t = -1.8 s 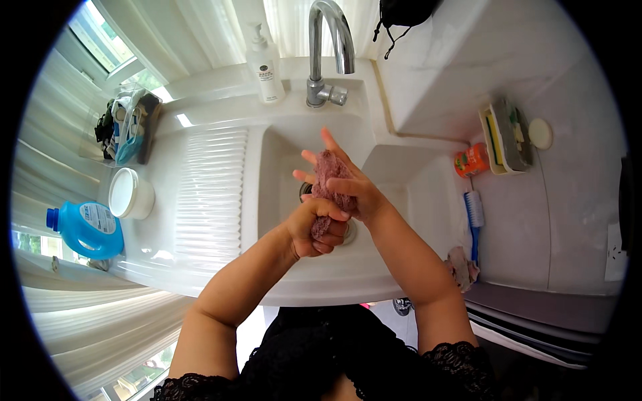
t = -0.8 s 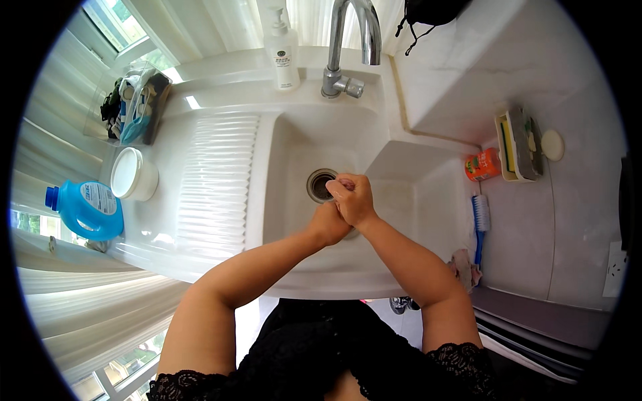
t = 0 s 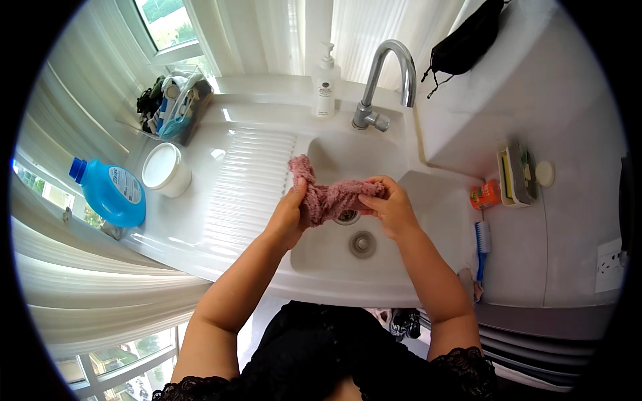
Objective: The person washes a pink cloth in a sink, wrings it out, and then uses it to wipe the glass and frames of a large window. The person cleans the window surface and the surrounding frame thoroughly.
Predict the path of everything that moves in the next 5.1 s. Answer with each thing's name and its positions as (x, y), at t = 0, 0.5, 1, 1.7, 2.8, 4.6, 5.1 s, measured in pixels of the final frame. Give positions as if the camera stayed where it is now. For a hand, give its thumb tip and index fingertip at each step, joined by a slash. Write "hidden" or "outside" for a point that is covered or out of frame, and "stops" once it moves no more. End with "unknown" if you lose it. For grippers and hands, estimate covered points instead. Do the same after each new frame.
pink cloth: (333, 196) (284, 177) (194, 271) outside (91, 382) (55, 338) (65, 315)
left hand: (302, 176)/(321, 184) (239, 165)/(266, 146) (162, 270)/(180, 249) outside outside (104, 393)/(96, 397) (110, 400)/(97, 397)
right hand: (359, 197)/(362, 183) (337, 198)/(338, 173) (198, 253)/(206, 244) outside (92, 383)/(86, 379) (61, 348)/(56, 339) (70, 321)/(67, 314)

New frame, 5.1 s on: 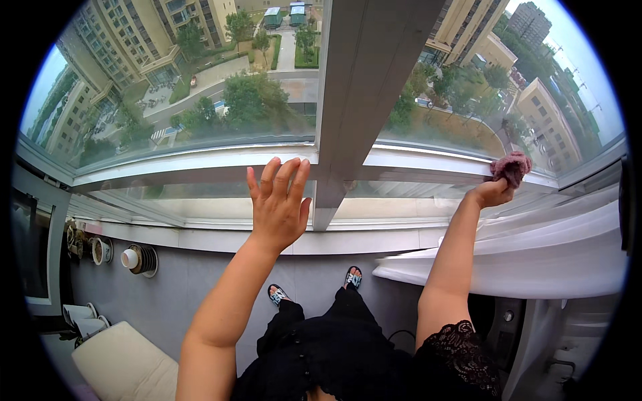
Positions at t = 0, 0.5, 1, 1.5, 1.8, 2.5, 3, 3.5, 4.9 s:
pink cloth: (512, 169) (372, 162) (153, 158) (203, 179) (108, 180) (53, 227) (52, 284) (52, 293) hidden
left hand: (302, 199)/(307, 163) (251, 196)/(255, 170) (159, 228)/(142, 215) (153, 259)/(138, 247) (129, 272)/(115, 264) (80, 291)/(73, 289) (44, 321)/(46, 320) unknown
right hand: (499, 173)/(504, 166) (325, 179)/(338, 192) (158, 190)/(143, 180) (213, 202)/(194, 172) (110, 189)/(101, 180) (56, 223)/(48, 220) (56, 287)/(48, 285) (56, 296)/(49, 294) unknown

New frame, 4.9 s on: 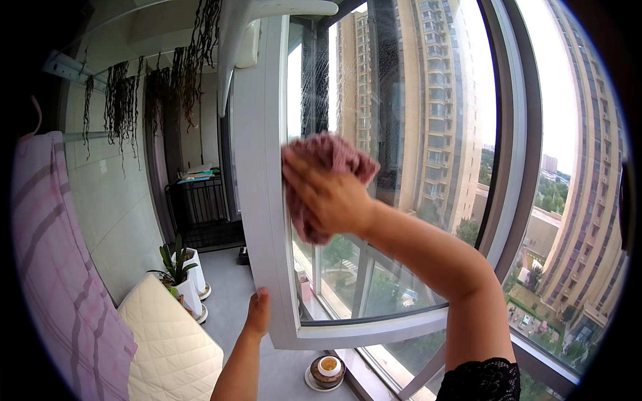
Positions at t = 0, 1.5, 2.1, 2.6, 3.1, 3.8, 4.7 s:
pink cloth: (329, 172) (371, 46) (295, 221) (298, 289) (283, 266) (262, 334) (282, 280)
hinged glass window sash: (386, 165) (385, 171) (387, 161) (369, 211) (341, 244) (333, 268) (352, 233)
left hand: (264, 288)/(278, 286) (272, 290)/(284, 291) (277, 290)/(286, 287) (250, 278)/(291, 275) (263, 270)/(302, 278) (276, 266)/(293, 288) (284, 271)/(297, 285)
right hand: (311, 201)/(296, 164) (378, 26)/(382, 9) (274, 238)/(263, 197) (281, 304)/(270, 279) (288, 263)/(278, 230) (286, 337)/(291, 317) (290, 283)/(304, 267)

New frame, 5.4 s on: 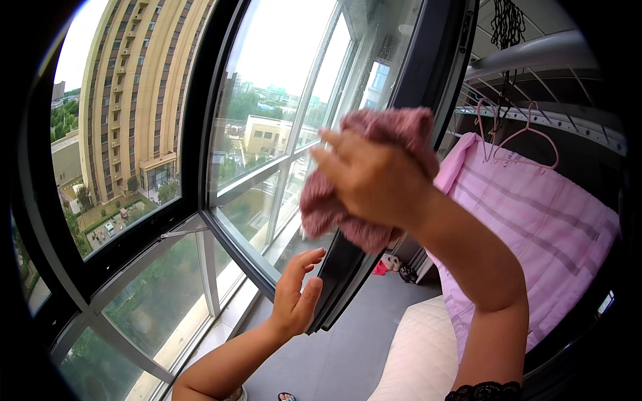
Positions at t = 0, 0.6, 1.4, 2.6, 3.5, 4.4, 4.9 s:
pink cloth: (376, 165) (337, 240) (254, 253) (279, 299) (335, 52) (282, 73) outside
hinged glass window sash: (321, 120) (318, 137) (309, 165) (309, 165) (325, 99) (359, 95) (352, 67)
left hand: (319, 280)/(321, 253) (295, 267)/(302, 262) (226, 317)/(241, 317) (204, 307)/(217, 317) (261, 256)/(249, 225) (225, 234)/(251, 242) (225, 234)/(249, 243)
right hand: (341, 166)/(323, 143) (315, 247)/(289, 226) (241, 266)/(230, 227) (261, 293)/(249, 275) (325, 52)/(303, 11) (261, 88)/(252, 64) outside

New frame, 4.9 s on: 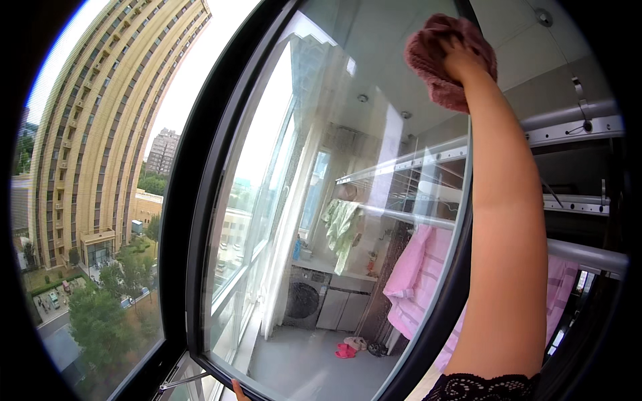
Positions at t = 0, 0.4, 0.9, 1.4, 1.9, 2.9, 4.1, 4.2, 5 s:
pink cloth: (448, 60) (334, 50) (449, 50) (451, 146) (465, 103) (195, 302) (171, 355) (172, 357) (163, 350)
hinged glass window sash: (341, 200) (324, 194) (338, 195) (339, 226) (339, 216) (322, 250) (272, 352) stops
left hand: (233, 380)/(255, 380) (234, 380)/(254, 379) (228, 380)/(250, 379) (233, 377)/(253, 372) (235, 381)/(256, 380) (238, 377)/(256, 377) outside outside outside
right hand: (431, 55)/(432, 34) (312, 55)/(323, 35) (424, 43)/(439, 25) (440, 137)/(453, 126) (445, 88)/(457, 65) (185, 304)/(185, 300) (174, 345)/(173, 339) (175, 352)/(174, 344) (162, 335)/(170, 327)

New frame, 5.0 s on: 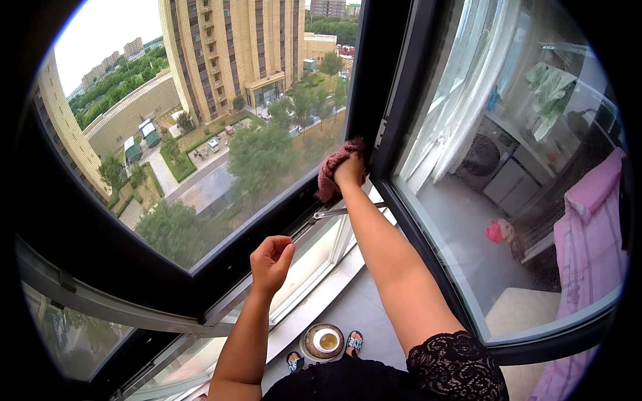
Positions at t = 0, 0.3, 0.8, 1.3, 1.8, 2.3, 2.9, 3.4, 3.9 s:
pink cloth: (336, 168) (341, 175) (269, 245) (256, 260) (195, 288) (297, 232) (180, 336) (92, 367) (29, 263)
left hand: (292, 246)/(289, 241) (298, 245)/(296, 239) (267, 321)/(265, 318) (239, 352)/(238, 349) (249, 349)/(249, 349) (238, 357)/(236, 355) (203, 380)/(202, 378) outside (141, 369)/(128, 368)
right hand: (341, 150)/(354, 142) (342, 169)/(347, 162) (260, 267)/(251, 259) (259, 245)/(256, 239) (206, 310)/(188, 293) (295, 244)/(295, 232) (188, 349)/(169, 337) (73, 348)/(62, 349) unknown

